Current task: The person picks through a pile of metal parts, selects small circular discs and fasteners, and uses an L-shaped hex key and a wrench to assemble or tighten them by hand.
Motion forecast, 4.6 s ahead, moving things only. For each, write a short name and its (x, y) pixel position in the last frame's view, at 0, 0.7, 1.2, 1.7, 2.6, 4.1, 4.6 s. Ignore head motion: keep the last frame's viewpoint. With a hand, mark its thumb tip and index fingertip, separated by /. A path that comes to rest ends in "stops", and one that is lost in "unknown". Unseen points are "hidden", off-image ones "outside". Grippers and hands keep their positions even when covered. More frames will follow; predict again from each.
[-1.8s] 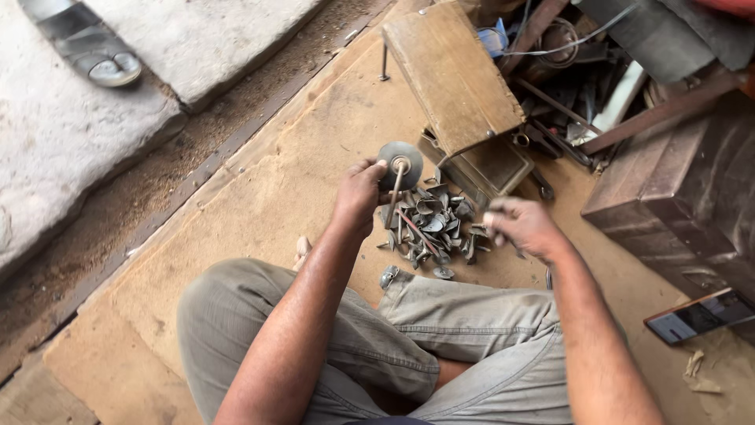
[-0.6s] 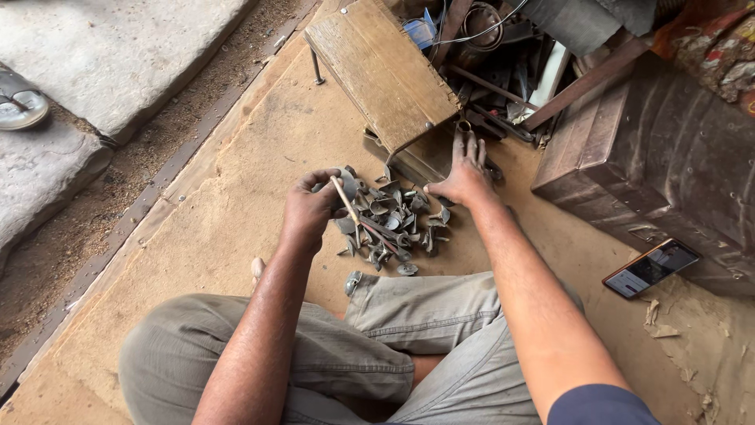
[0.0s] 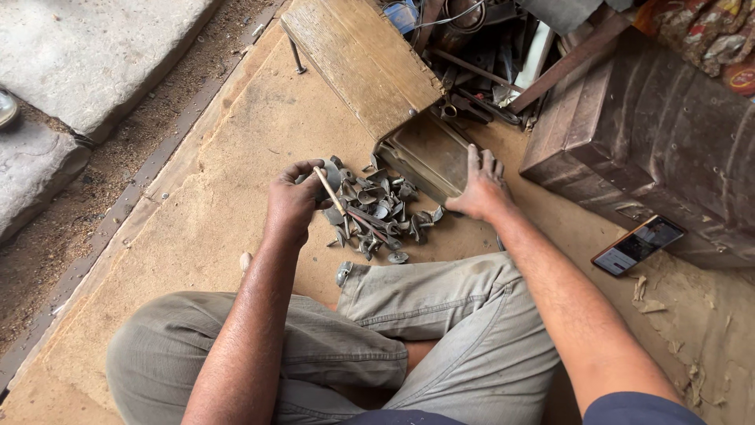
grey disc on a metal shaft: (324, 179) (352, 183) (448, 215) (438, 215) stops
yellowish plastic box with hinged lid: (434, 159) (469, 159) (480, 161) (472, 163) (461, 170) stops
left hand: (322, 170)/(322, 165) (351, 177)/(353, 171) (444, 219)/(452, 167) (429, 226)/(442, 192) stops
right hand: (450, 205)/(476, 142) (532, 151)/(553, 165) (522, 148)/(509, 157) (502, 148)/(494, 153) (457, 182)/(476, 151) (480, 171)/(477, 164) (468, 182)/(469, 166)

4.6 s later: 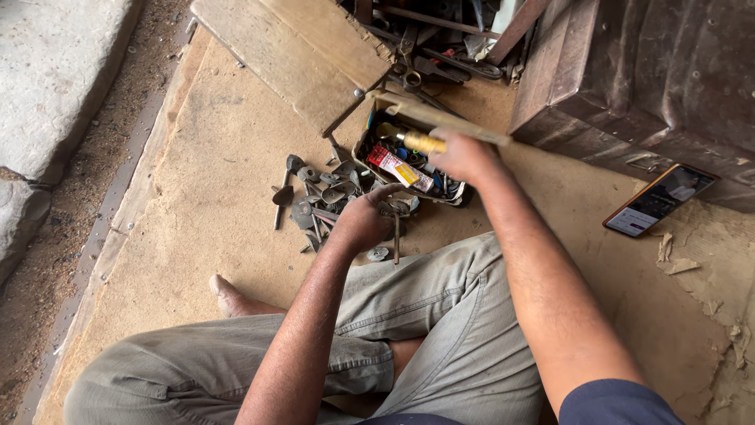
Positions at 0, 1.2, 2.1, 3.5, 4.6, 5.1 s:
yellow-handled tool: (419, 142) (430, 128) hidden hidden hidden hidden
right hand: (432, 162)/(432, 142) (440, 143)/(445, 126) (404, 190)/(409, 153) (613, 218)/(665, 207) (474, 187)/(470, 173) (438, 196)/(433, 175)

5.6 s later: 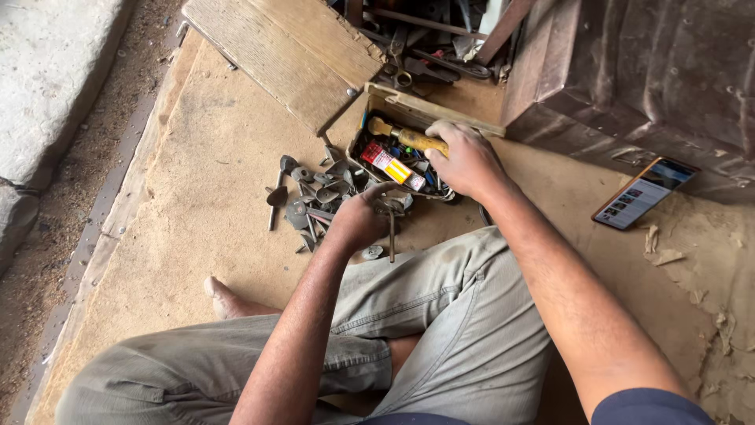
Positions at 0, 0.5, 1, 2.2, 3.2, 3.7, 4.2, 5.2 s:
yellowish plastic box with hinged lid: (410, 142) (413, 150) (406, 156) (407, 153) (403, 153) (407, 146) stops
yellow-handled tool: (415, 139) (405, 142) (396, 145) (391, 139) (409, 145) (417, 141) (410, 149) (401, 146)
red, white and yellow glue packet: (393, 166) (388, 157) (409, 128) (413, 146) (417, 145) (431, 135) (420, 131) (408, 133)
left hand: (391, 221)/(395, 184) (378, 226)/(387, 192) (376, 228)/(388, 196) (379, 229)/(390, 194) (374, 227)/(385, 196) stops
right hand: (429, 155)/(431, 135) (392, 180)/(403, 165) (411, 150)/(420, 120) (423, 164)/(438, 151) (425, 166)/(423, 148) (441, 150)/(437, 128) (426, 150)/(433, 128) (421, 157)/(421, 156)

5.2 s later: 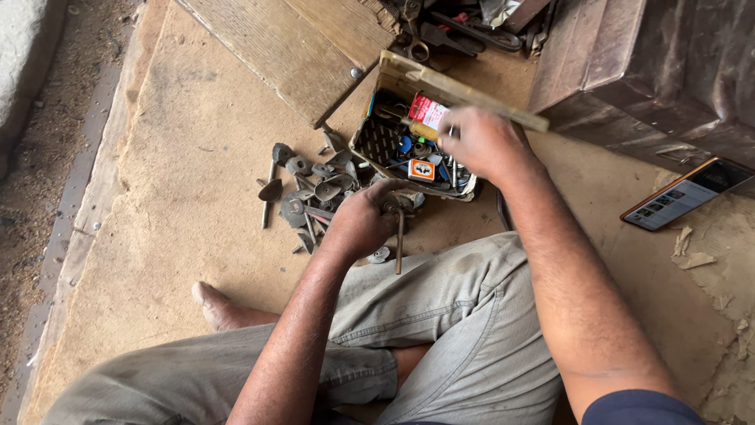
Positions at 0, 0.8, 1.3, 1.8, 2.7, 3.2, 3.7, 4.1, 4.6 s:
grey disc on a metal shaft: (400, 205) (401, 208) (253, 224) (241, 190) (267, 217) (276, 225) (261, 225) stops
L-shaped hex key: hidden hidden hidden (401, 175) (279, 180) (263, 189) (257, 195) (249, 195) (249, 193)
left hand: (390, 218)/(405, 183) (388, 218)/(396, 171) (248, 219)/(253, 209) (240, 193)/(240, 188) (269, 205)/(273, 192) (279, 216)/(280, 207) (265, 220)/(270, 208) (259, 225)/(265, 211) (258, 222)/(264, 211)
right hand: (443, 144)/(444, 143) (436, 164)/(449, 153) (443, 146)/(445, 142) (413, 175)/(410, 168) (289, 153)/(283, 149) (266, 164)/(258, 157) (266, 174)/(263, 165) (257, 174)/(254, 166) (256, 173)/(252, 165)

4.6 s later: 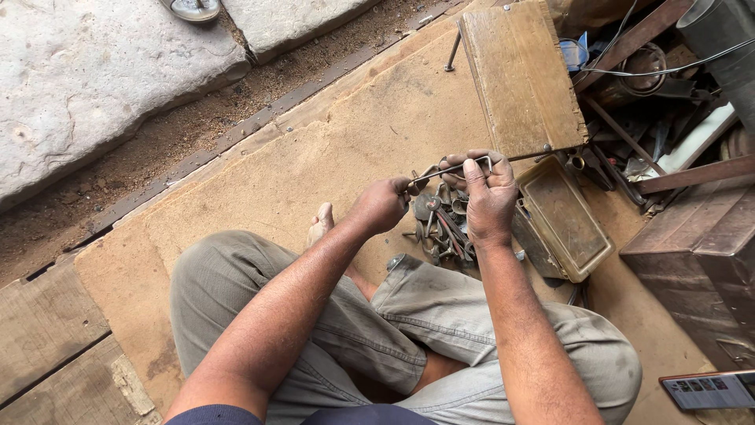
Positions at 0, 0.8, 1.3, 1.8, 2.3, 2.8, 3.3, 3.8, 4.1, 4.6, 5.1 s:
grey disc on a metal shaft: (407, 196) (410, 189) (413, 187) (438, 183) (422, 193) (425, 195) (423, 193) (426, 197) (423, 192) (421, 191) (417, 194)
L-shaped hex key: (451, 169) (454, 171) (459, 173) (488, 167) (463, 166) (469, 165) (468, 154) (460, 162) (459, 159) (449, 150) (456, 125)
left hand: (408, 195)/(415, 191) (414, 187)/(421, 169) (411, 193)/(424, 175) (437, 186)/(441, 175) (424, 184)/(430, 171) (430, 193)/(431, 180) (432, 190)/(431, 185) (430, 192)/(430, 183) (428, 189)/(430, 179) (425, 184)/(427, 182) (430, 183)/(431, 166)
right hand: (469, 160)/(470, 153) (471, 168)/(472, 157) (479, 162)/(490, 128) (520, 154)/(520, 137) (505, 148)/(497, 132) (491, 150)/(495, 127) (526, 130)/(502, 126) (481, 124)/(473, 109) (494, 124)/(475, 140) (484, 125)/(474, 129) (451, 124)/(459, 125)

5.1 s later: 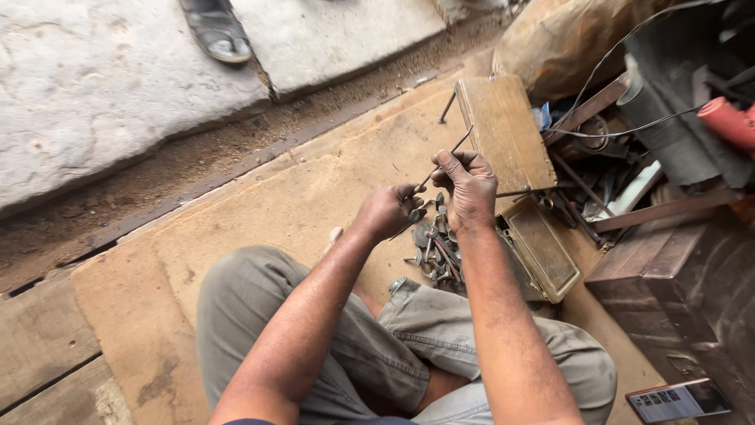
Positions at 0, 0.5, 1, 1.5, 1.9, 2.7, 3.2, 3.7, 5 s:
grey disc on a metal shaft: (408, 215) (416, 236) (386, 212) (376, 197) (373, 202) (375, 193) (373, 207) (374, 207) (379, 212)
L-shaped hex key: (448, 155) (473, 170) (430, 159) (403, 136) (404, 140) (393, 127) (401, 153) (396, 151) (395, 165)
left hand: (420, 205)/(421, 190) (436, 213)/(433, 203) (408, 195)/(400, 193) (387, 178)/(381, 179) (389, 179)/(391, 168) (389, 166)/(389, 159) (390, 188)/(391, 182) (387, 191)/(389, 189) (380, 210)/(382, 209)
right hand: (444, 153)/(450, 155) (475, 169)/(467, 168) (432, 150)/(437, 151) (404, 130)/(405, 132) (402, 136)/(403, 136) (471, 237)/(478, 234) (400, 143)/(406, 131) (397, 137)/(392, 127) (411, 110)/(397, 127)

